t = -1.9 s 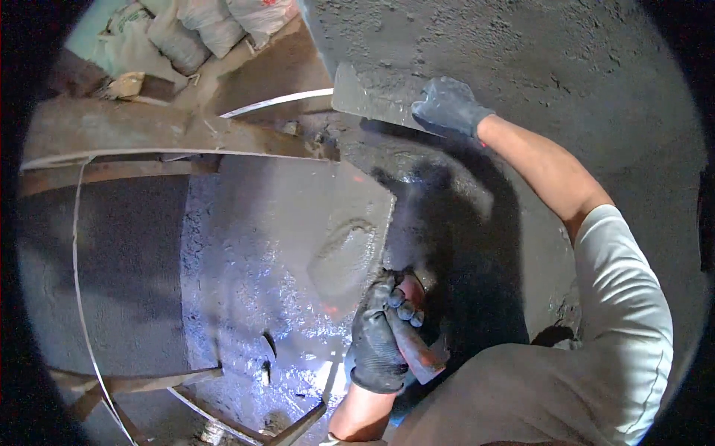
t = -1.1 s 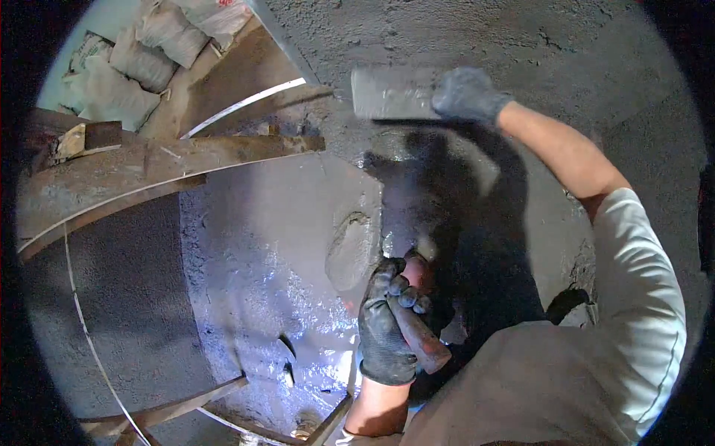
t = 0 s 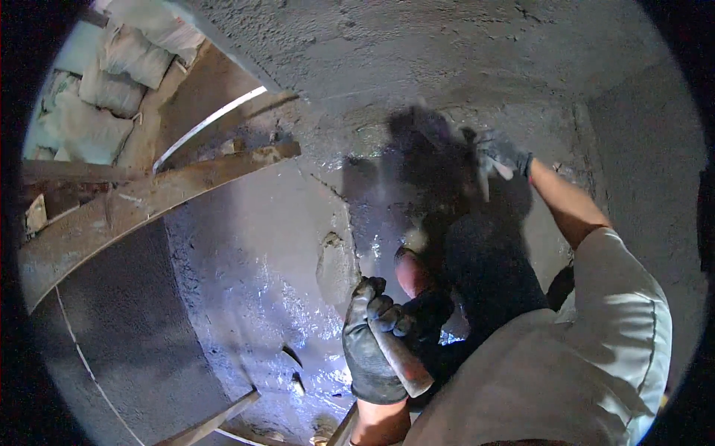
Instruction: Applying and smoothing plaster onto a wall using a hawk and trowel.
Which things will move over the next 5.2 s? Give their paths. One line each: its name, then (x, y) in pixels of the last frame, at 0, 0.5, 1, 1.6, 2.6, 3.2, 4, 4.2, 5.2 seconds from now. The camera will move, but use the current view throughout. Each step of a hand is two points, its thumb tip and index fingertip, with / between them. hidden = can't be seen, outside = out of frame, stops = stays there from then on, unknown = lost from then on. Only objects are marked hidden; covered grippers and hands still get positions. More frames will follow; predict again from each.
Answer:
long steel plastering trowel: (475, 162) (355, 138) (356, 87) (331, 91) (411, 116) (347, 108) (345, 80) (323, 71) (550, 185)
square plastering hawk with orange marks: (333, 254) (338, 257) (336, 251) (324, 254) (301, 248) (310, 250) (327, 232) (332, 229) (372, 205)
left hand: (363, 293)/(374, 285) (370, 295)/(384, 290) (411, 297)/(412, 292) (380, 285)/(392, 282) (379, 297)/(385, 281) (387, 300)/(393, 281) (406, 288)/(411, 271) (414, 290)/(417, 274) (410, 278)/(419, 279)
right hand: (481, 159)/(481, 159) (371, 146)/(370, 142) (379, 90)/(383, 88) (350, 86)/(356, 81) (432, 116)/(436, 111) (356, 98)/(359, 94) (364, 74)/(369, 62) (341, 56)/(345, 51) (570, 197)/(568, 200)

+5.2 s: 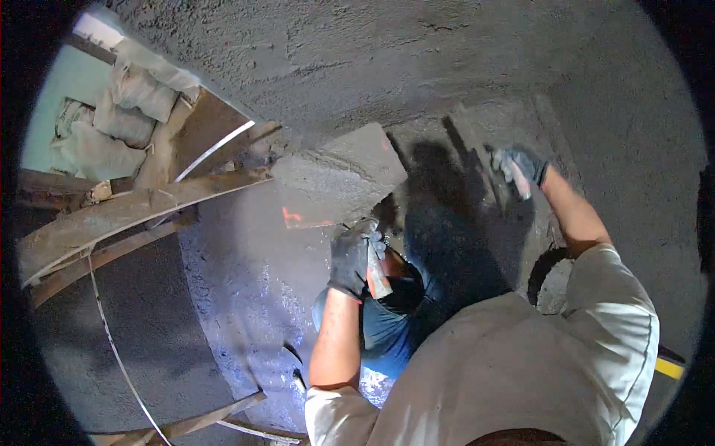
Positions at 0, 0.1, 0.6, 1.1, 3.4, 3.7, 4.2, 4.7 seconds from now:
long steel plastering trowel: (480, 158) (483, 132) (425, 100) (424, 100) (307, 68) (316, 85) (360, 137) (409, 137)
square plastering hawk with orange marks: (338, 178) (346, 174) (371, 107) (360, 98) (305, 248) (307, 247) (334, 213) (327, 198)
left hand: (369, 226)/(378, 229) (378, 228)/(381, 230) (411, 198)/(403, 189) (402, 179)/(401, 157) (342, 274)/(345, 273) (342, 273)/(342, 269) (358, 248)/(358, 241) (357, 233)/(359, 223)
right hand: (498, 164)/(500, 168) (508, 151)/(507, 149) (436, 151)/(445, 143) (440, 134)/(447, 111) (310, 99)/(317, 102) (324, 109)/(331, 99) (369, 156)/(375, 148) (412, 150)/(409, 142)

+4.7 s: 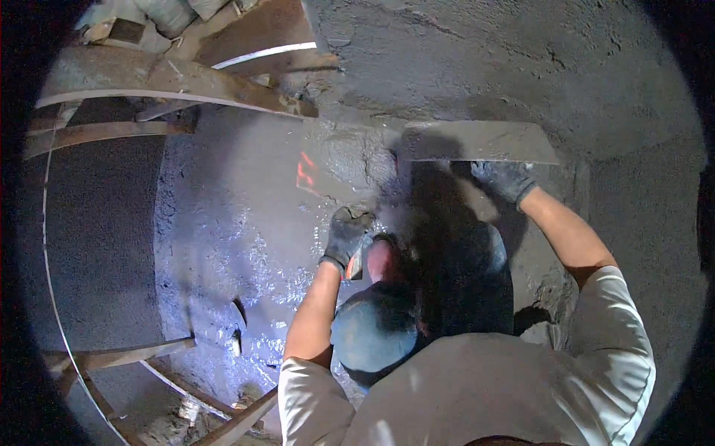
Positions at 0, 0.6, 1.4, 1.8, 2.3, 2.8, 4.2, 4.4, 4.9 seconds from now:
long steel plastering trowel: (475, 144) (440, 131) (415, 120) (413, 77) (424, 68) (412, 110) (376, 141) (388, 141) (395, 123)
square plastering hawk with orange marks: (352, 165) (356, 151) (336, 94) (346, 83) (338, 86) stops
left hand: (369, 217)/(375, 207) (356, 214)/(349, 213) (348, 133)/(335, 137) (361, 118)/(347, 121) (346, 119)/(338, 121) (343, 125)/(340, 124) (341, 120)/(328, 127) (341, 125)/(336, 126) (337, 125)/(335, 126)
right hand: (472, 159)/(470, 149) (440, 151)/(435, 135) (409, 144)/(403, 140) (413, 92)/(406, 99) (416, 96)/(420, 103) (397, 129)/(402, 130) (366, 154)/(362, 161) (388, 146)/(379, 152) (411, 122)/(404, 124)

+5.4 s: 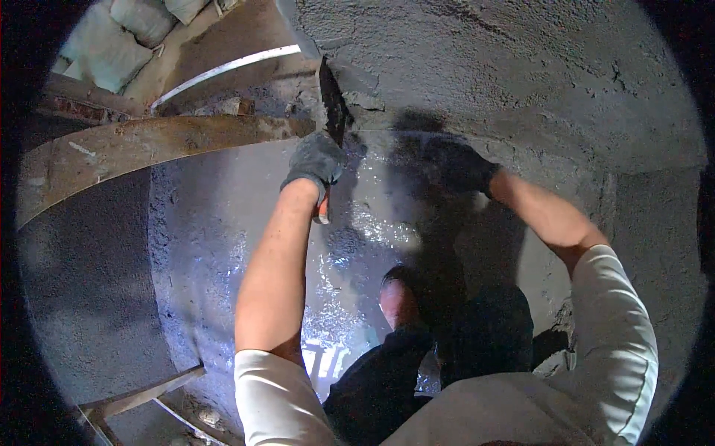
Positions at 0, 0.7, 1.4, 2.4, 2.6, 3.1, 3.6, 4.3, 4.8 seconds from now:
long steel plastering trowel: (425, 147) (422, 81) (455, 65) (402, 100) (415, 93) (425, 74) (411, 105) (412, 89) (447, 109)
square plastering hawk with orange marks: (331, 98) (330, 96) (329, 96) (324, 100) (336, 95) (339, 96) (332, 99) (325, 131) (300, 240)
left hand: (341, 146)/(336, 147) (342, 142)/(338, 144) (340, 142)/(334, 142) (332, 151)/(332, 153) (343, 148)/(342, 155) (350, 146)/(345, 150) (341, 151)/(337, 152) (341, 192)/(338, 188) (331, 285)/(333, 277)
right hand: (423, 164)/(411, 146) (416, 122)/(420, 120) (453, 135)/(444, 123) (399, 129)/(394, 131) (410, 131)/(411, 130) (430, 127)/(426, 125) (408, 138)/(409, 139) (415, 125)/(413, 124) (442, 134)/(437, 128)

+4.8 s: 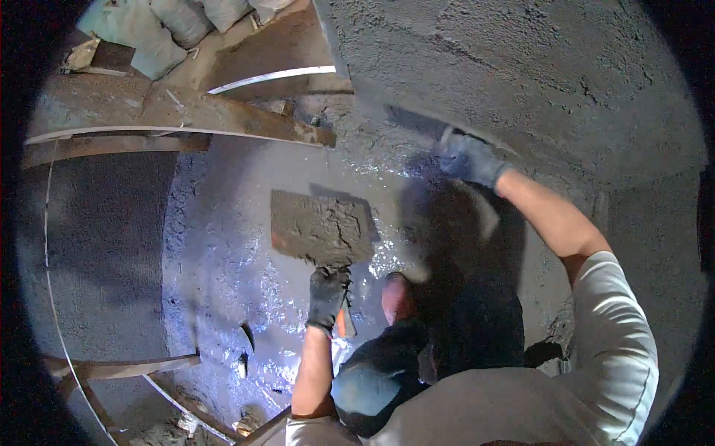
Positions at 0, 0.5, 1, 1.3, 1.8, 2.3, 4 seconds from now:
long steel plastering trowel: (450, 130) (420, 116) (473, 199) (549, 277) (535, 419) (558, 401) (621, 353)
square plastering hawk with orange marks: (321, 227) (331, 224) (421, 190) (475, 194) (517, 303) (470, 347) (579, 294)
left hand: (342, 269)/(345, 263) (349, 272)/(352, 267) (432, 248)/(434, 249) (460, 250)/(458, 252) (492, 296)/(494, 291) (445, 327)/(449, 321) (543, 304)/(536, 297)
right hand: (446, 151)/(442, 146) (420, 133)/(421, 128) (464, 219)/(462, 216) (538, 289)/(533, 284) (520, 419)/(516, 418) (550, 372)/(552, 365) (599, 380)/(597, 378)

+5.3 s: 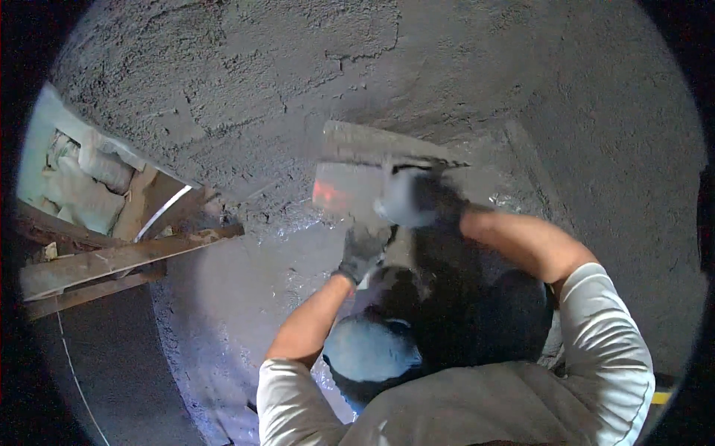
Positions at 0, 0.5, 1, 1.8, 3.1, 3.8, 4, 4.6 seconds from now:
long steel plastering trowel: (393, 151) (412, 101) (384, 46) (360, 60) (469, 116) outside outside (441, 116)
square plastering hawk with orange marks: (369, 184) (397, 172) (356, 186) (347, 184) (429, 173) (425, 153) (412, 154) (396, 138)
left hand: (385, 236)/(385, 229) (386, 228)/(391, 212) (371, 232)/(375, 237) (371, 228)/(373, 227) (404, 225)/(409, 206) (430, 234)/(431, 221) (426, 209)/(437, 208) (426, 193)/(435, 192)
right hand: (395, 209)/(397, 204) (423, 139)/(431, 130) (394, 77)/(402, 62) (365, 82)/(371, 72) (476, 144)/(473, 126) (444, 3)/outside outside (449, 148)/(453, 137)

